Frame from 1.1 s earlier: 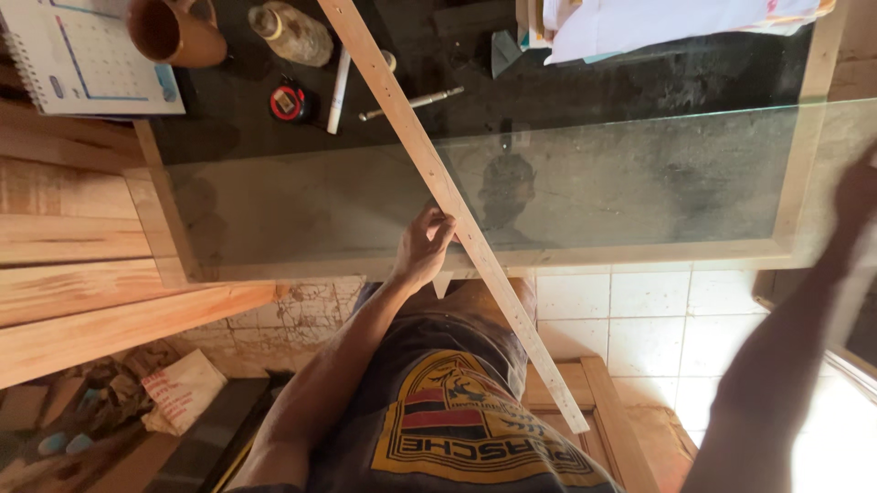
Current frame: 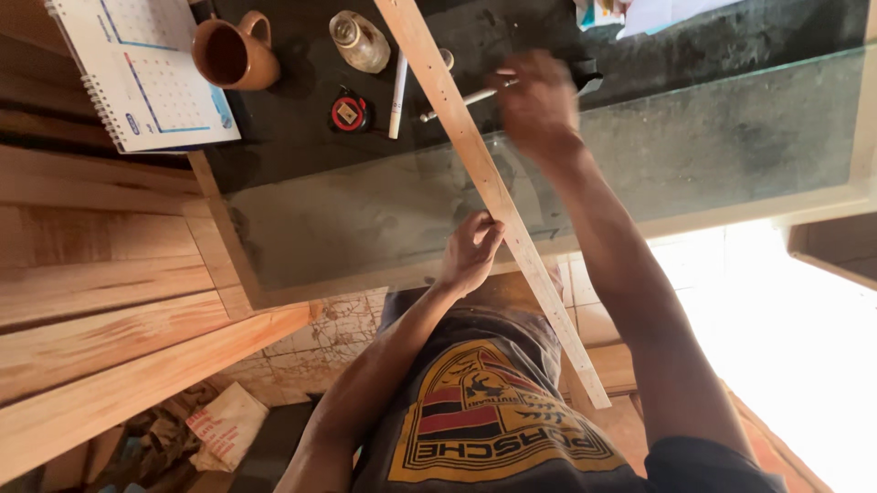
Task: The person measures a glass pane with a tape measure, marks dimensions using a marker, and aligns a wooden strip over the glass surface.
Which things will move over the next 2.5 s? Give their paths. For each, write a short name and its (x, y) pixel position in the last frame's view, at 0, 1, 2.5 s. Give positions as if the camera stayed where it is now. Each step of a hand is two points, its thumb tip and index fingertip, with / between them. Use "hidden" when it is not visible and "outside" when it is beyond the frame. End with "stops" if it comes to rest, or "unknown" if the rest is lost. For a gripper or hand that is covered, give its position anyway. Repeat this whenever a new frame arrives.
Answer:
long wooden strip: (486, 181) (515, 210) (525, 204)
metal pen-style glass cutter: (470, 99) (557, 313) (551, 323)
left hand: (502, 225)/(501, 222) (508, 203)/(497, 201) (526, 155)/(529, 102)
right hand: (500, 81)/(494, 73) (534, 297)/(550, 309) (528, 302)/(540, 317)

